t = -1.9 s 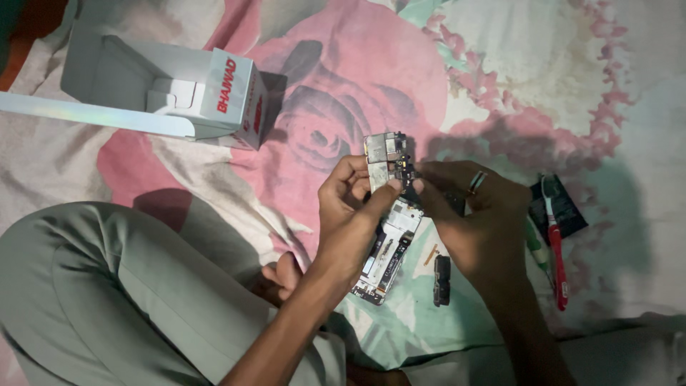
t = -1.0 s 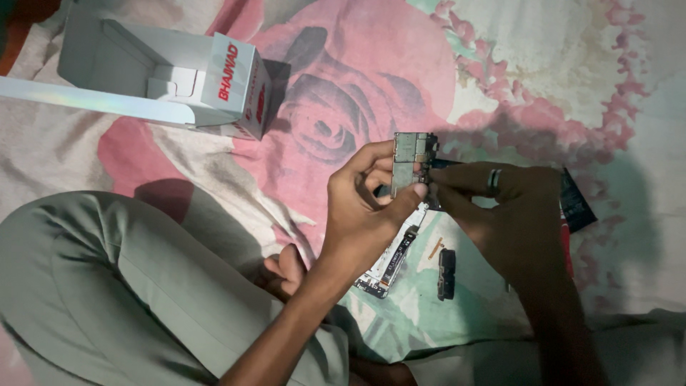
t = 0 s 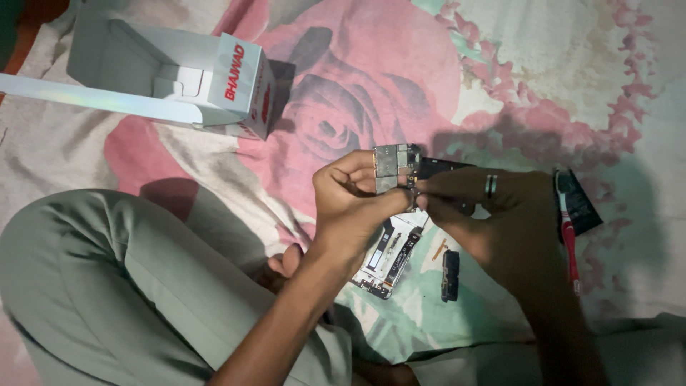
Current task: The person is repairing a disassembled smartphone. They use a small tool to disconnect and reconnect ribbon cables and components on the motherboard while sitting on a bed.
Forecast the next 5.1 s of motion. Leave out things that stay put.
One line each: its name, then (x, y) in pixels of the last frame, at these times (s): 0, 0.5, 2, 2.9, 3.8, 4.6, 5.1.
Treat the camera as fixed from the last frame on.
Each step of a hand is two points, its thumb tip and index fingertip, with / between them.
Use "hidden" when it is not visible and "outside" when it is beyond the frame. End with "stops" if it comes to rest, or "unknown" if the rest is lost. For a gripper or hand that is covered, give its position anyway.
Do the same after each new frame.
smartphone motherboard: (398, 169) (396, 169) (397, 159) (386, 159) stops
left hand: (409, 193)/(401, 169) (404, 193)/(399, 166) (388, 171)/(400, 165) (375, 167)/(390, 168) (382, 164)/(393, 169) stops
right hand: (428, 202)/(427, 185) (439, 194)/(440, 181) (437, 149)/(439, 142) (421, 154)/(426, 151) (405, 176)/(406, 164) (405, 177)/(407, 162) (402, 180)/(407, 170)

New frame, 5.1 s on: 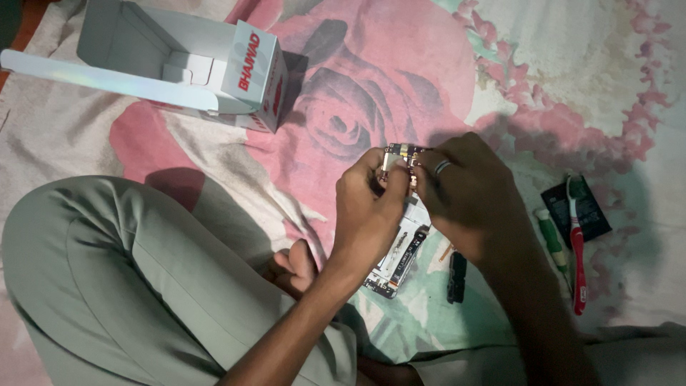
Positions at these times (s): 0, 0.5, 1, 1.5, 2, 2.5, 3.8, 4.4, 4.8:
right hand: (417, 179)/(423, 169) (421, 175)/(424, 163) (418, 176)/(421, 165) (417, 179)/(417, 162) (422, 178)/(423, 160) (421, 172)/(422, 153) (423, 182)/(428, 167) stops

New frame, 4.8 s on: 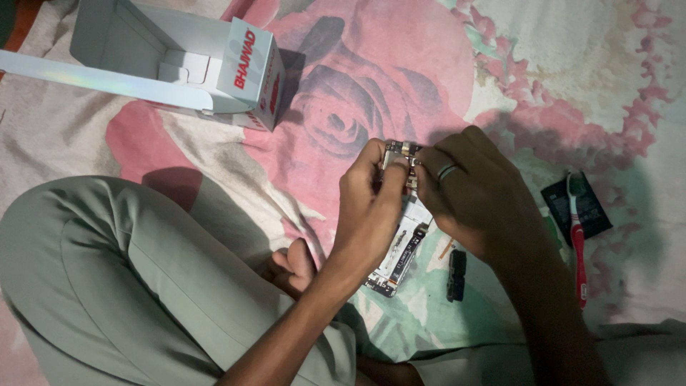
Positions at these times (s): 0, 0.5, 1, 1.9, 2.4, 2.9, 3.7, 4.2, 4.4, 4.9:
smartphone motherboard: (402, 160) (399, 160) (400, 160) (417, 158) (417, 158) (417, 159) (409, 160) stops
left hand: (401, 158)/(408, 172) (405, 164)/(403, 173) (405, 166)/(407, 176) (418, 160)/(423, 162) (417, 161)/(425, 164) (416, 161)/(425, 166) (414, 167)/(408, 179) (411, 166)/(415, 176) stops
right hand: (419, 180)/(425, 164) (417, 183)/(421, 166) (417, 183)/(422, 161) (431, 175)/(437, 155) (430, 175)/(436, 156) (428, 180)/(438, 163) (424, 183)/(429, 163) (424, 187)/(429, 169) (425, 183)/(429, 164) (422, 182)/(424, 163)

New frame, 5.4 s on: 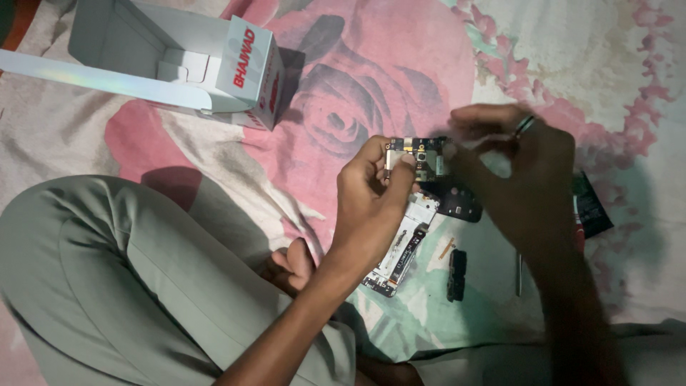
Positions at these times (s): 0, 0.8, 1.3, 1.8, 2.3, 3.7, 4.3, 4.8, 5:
left hand: (411, 158)/(415, 164) (419, 161)/(426, 159) (422, 161)/(425, 160) (414, 155)/(419, 156) (422, 158)/(427, 154) (420, 159)/(428, 161) (423, 163)/(430, 162) (416, 162)/(421, 165) (417, 170)/(417, 177)
right hand: (450, 152)/(461, 119) (441, 157)/(441, 136) (436, 161)/(442, 136) (437, 161)/(438, 123) (440, 159)/(443, 132) (438, 159)/(437, 131) (439, 162)/(438, 136) (439, 166)/(437, 140) (450, 172)/(447, 152)

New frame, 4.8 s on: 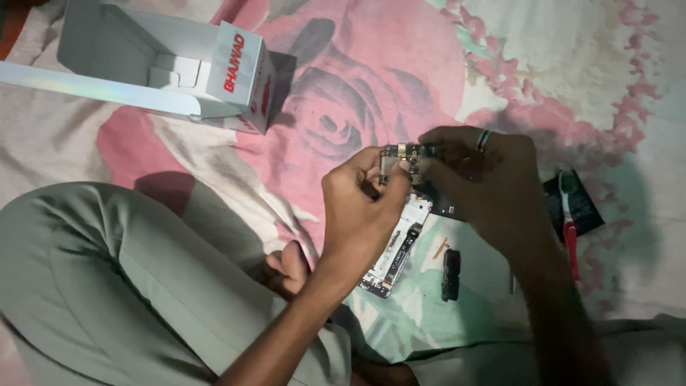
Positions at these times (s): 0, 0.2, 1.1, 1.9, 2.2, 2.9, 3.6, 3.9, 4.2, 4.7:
smartphone motherboard: (409, 162) (412, 167) (431, 165) (408, 195) stops
left hand: (404, 165)/(410, 167) (406, 172)/(407, 179) (369, 213)/(365, 164) (377, 211)/(360, 169) (376, 222)/(361, 175) (377, 220)/(380, 192) (386, 196)/(381, 197) (380, 196)/(378, 198) (378, 211)/(387, 197) (380, 207)/(393, 193)
right hand: (428, 168)/(425, 142) (439, 174)/(436, 154) (458, 170)/(456, 155) (434, 200)/(431, 187) (437, 203)/(433, 191) (432, 199)/(428, 187) (428, 193)/(427, 184) stops

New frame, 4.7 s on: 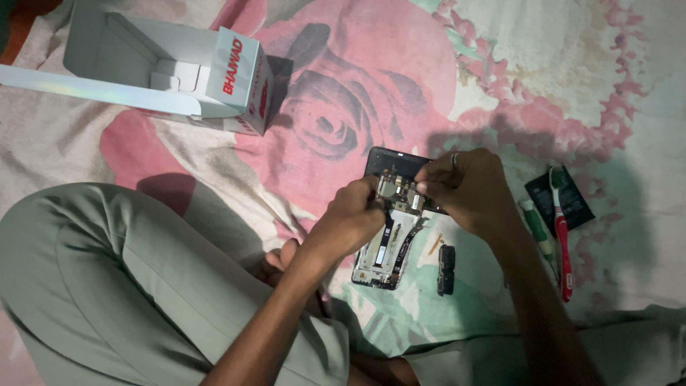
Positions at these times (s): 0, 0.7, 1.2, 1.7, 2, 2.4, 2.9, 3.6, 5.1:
smartphone motherboard: (401, 193) (401, 194) (403, 196) (402, 196) (400, 195) (399, 196) (402, 191) (429, 181) (409, 183)
open smartphone chassis with ribbon cables: (386, 237) (385, 238) (385, 238) (384, 238) (383, 239) (382, 239) (386, 233) (412, 222) (406, 197)
left hand: (377, 206)/(389, 192) (377, 202)/(385, 196) (378, 208)/(381, 198) (377, 206)/(380, 201) (375, 207)/(380, 200) (374, 208)/(379, 199) (371, 200)/(382, 191) (413, 180)/(416, 193) (401, 187)/(413, 180)
right hand: (421, 189)/(420, 179) (424, 191)/(423, 182) (423, 192)/(423, 184) (425, 194)/(426, 190) (421, 193)/(420, 186) (421, 192)/(420, 184) (424, 185)/(427, 179) (454, 176)/(448, 172) (438, 190)/(434, 171)

